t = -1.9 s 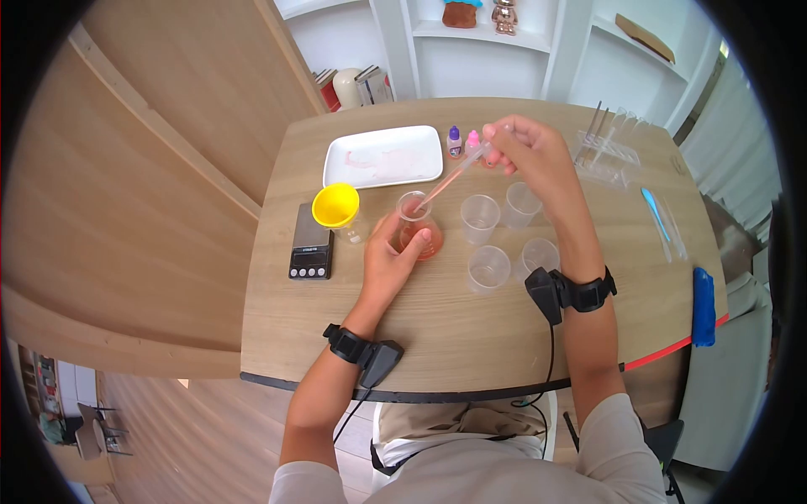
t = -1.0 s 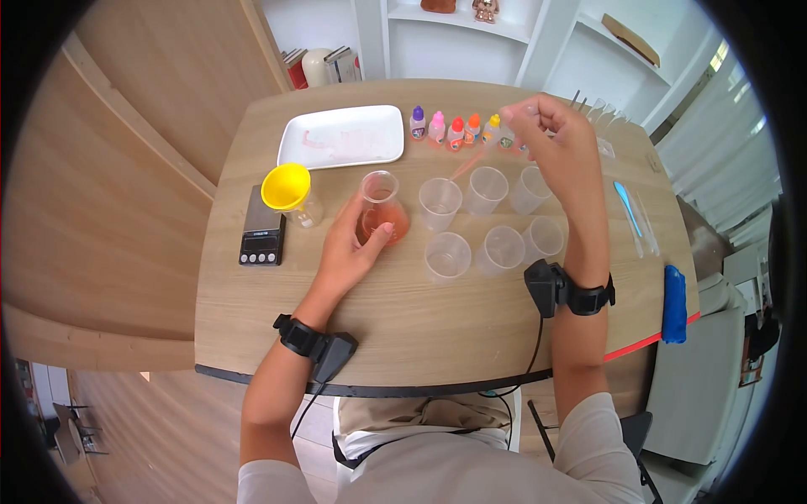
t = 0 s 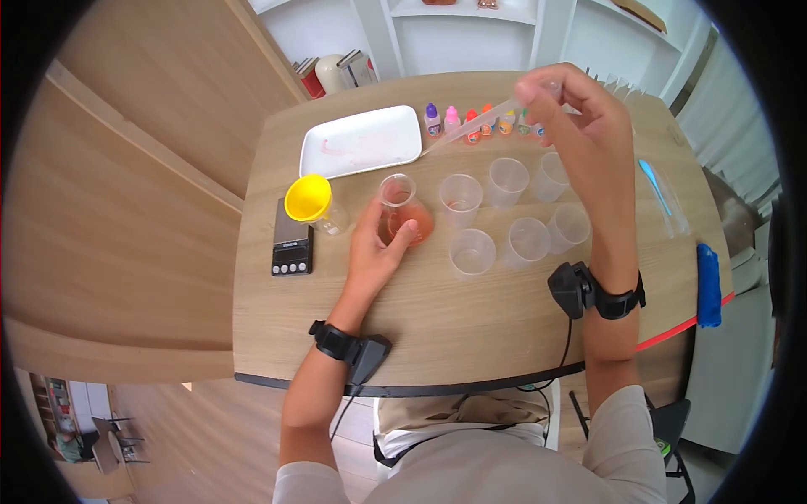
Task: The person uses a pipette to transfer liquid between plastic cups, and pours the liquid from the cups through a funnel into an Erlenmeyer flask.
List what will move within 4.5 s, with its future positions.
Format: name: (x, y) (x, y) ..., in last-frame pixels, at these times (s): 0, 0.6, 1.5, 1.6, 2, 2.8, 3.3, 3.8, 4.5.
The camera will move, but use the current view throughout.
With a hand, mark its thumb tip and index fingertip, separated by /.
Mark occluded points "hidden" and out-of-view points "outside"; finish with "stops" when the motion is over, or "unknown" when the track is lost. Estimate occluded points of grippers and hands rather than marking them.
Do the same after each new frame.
clear plastic pipette: (485, 117) (419, 197) (464, 148) (481, 134) (549, 127) (532, 149) (534, 147) (513, 121) (403, 206)
left hand: (414, 224)/(397, 185) (421, 230)/(406, 197) stops
right hand: (513, 93)/(514, 96) (415, 201)/(432, 196) (490, 98)/(489, 110) (522, 79)/(519, 95) (565, 84)/(574, 100) (536, 119)/(549, 128) (537, 113)/(555, 123) (540, 96)/(546, 105) (480, 490)/(463, 488)

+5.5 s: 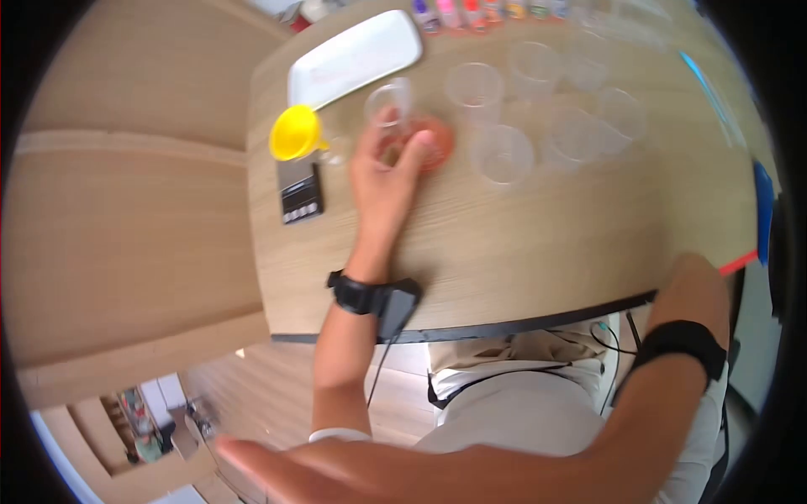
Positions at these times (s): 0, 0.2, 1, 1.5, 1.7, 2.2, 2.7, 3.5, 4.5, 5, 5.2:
clear plastic pipette: (403, 106) (403, 106) (403, 106) (403, 106) (403, 106) (403, 106) (399, 114) (387, 108) (418, 69) outside outside
Erlenmeyer flask with red liquid: (411, 130) (410, 130) (405, 132) (406, 133) (407, 131) (409, 130) (402, 131) (387, 131) (383, 135) (396, 137) (398, 136)

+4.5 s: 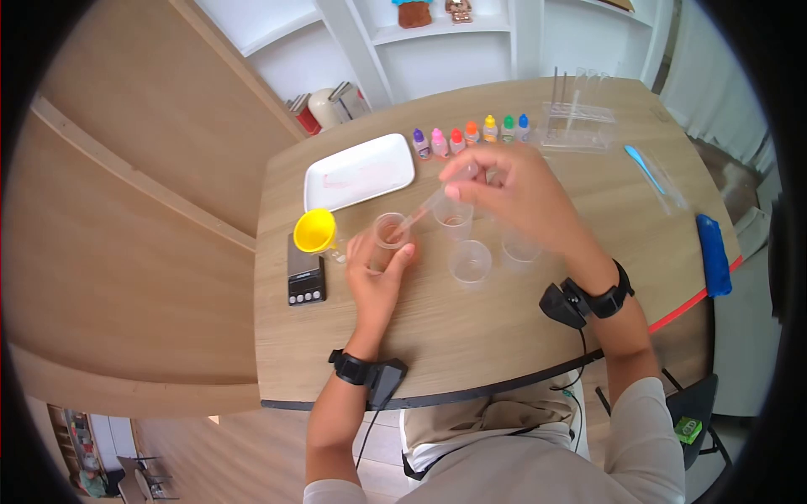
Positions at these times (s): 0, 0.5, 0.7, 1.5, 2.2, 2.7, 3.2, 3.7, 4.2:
clear plastic pipette: (429, 204) (577, 114) (569, 133) (566, 119) (415, 241) (418, 235) (443, 192) (494, 204) (481, 218)
Erlenmeyer flask with red liquid: (391, 243) (398, 245) (399, 244) (401, 245) (398, 246) (395, 244) (394, 246) (404, 248) (407, 248)
right hand: (450, 189)/(450, 185) (596, 80)/(596, 93) (579, 97)/(589, 106) (572, 102)/(580, 111) (423, 252)/(424, 238) (420, 243)/(423, 229) (465, 162)/(463, 162) (504, 166)/(510, 168) (481, 192)/(499, 192)

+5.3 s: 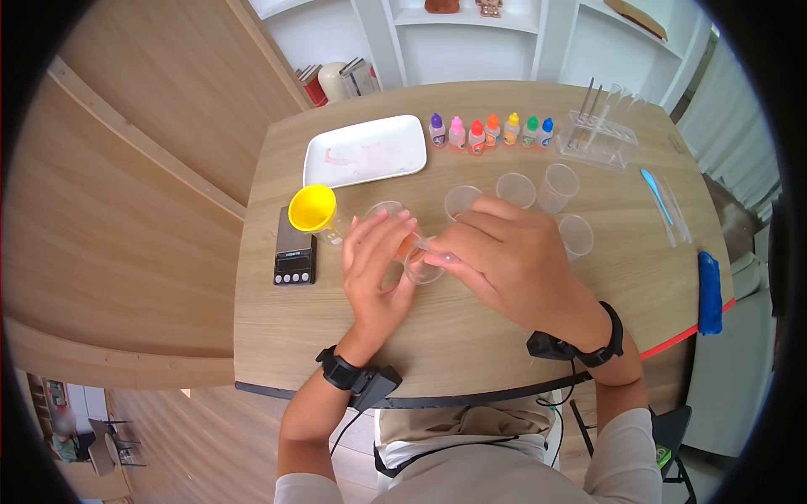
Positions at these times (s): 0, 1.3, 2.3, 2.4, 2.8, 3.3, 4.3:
clear plastic pipette: (430, 249) (516, 166) (575, 209) (575, 211) (497, 275) (433, 262) (664, 162)
left hand: (424, 254)/(414, 222) (419, 249)/(397, 218) (419, 248)/(403, 219) (421, 249)/(403, 219) (423, 254)/(410, 219) (430, 260)/(417, 226) (422, 250)/(404, 222)
right hand: (440, 263)/(450, 251) (577, 122)/(560, 127) (582, 175)/(595, 180) (584, 183)/(595, 185) (525, 290)/(536, 264) (447, 272)/(451, 255) (660, 137)/(660, 153)

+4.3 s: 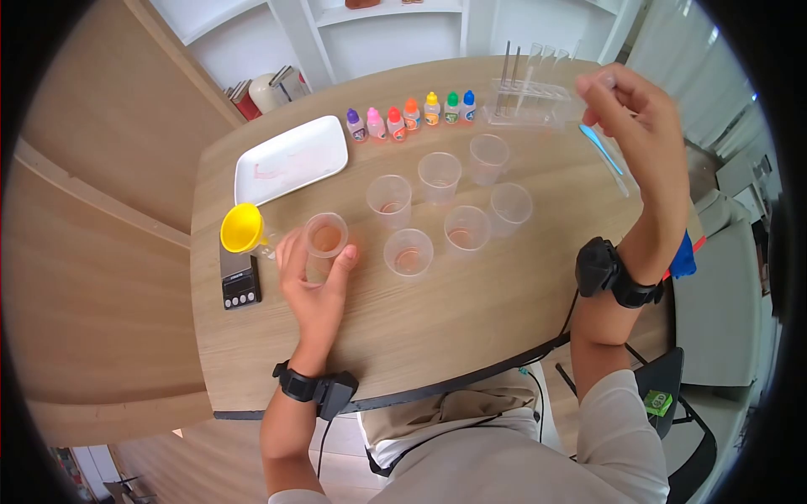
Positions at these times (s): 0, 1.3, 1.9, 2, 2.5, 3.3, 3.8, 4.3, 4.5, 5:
clear plastic pipette: (589, 107) (563, 177) (345, 259) (339, 257) (364, 217) (415, 157) (402, 161) (348, 257) (343, 254) (386, 176)
right hand: (579, 81)/(584, 99) (554, 165)/(552, 150) (362, 266)/(364, 253) (360, 264)/(365, 253) (390, 192)/(398, 182) (421, 125)/(440, 131) (431, 133)/(439, 132) (351, 265)/(356, 249) (355, 253)/(361, 245) (414, 145)/(417, 144)

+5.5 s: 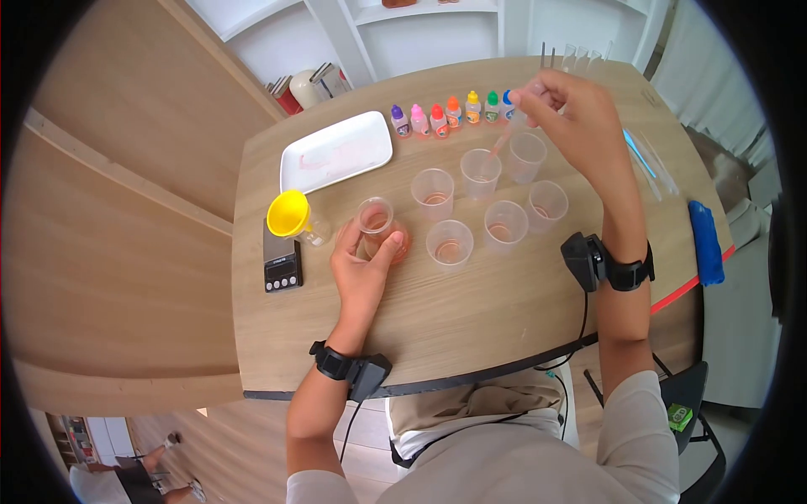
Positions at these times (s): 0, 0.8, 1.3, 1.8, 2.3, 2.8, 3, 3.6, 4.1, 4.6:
clear plastic pipette: (508, 131) (502, 121) (394, 231) (400, 218) (489, 116) (555, 111) (555, 110) (552, 96) (431, 234) (400, 231)
right hand: (516, 93)/(531, 105) (510, 98)/(526, 111) (400, 245)/(405, 226) (407, 219)/(414, 210) (528, 77)/(523, 89) (560, 79)/(576, 91) (556, 81)/(574, 97) (561, 83)/(579, 94) (439, 246)/(437, 224) (406, 234)/(417, 227)

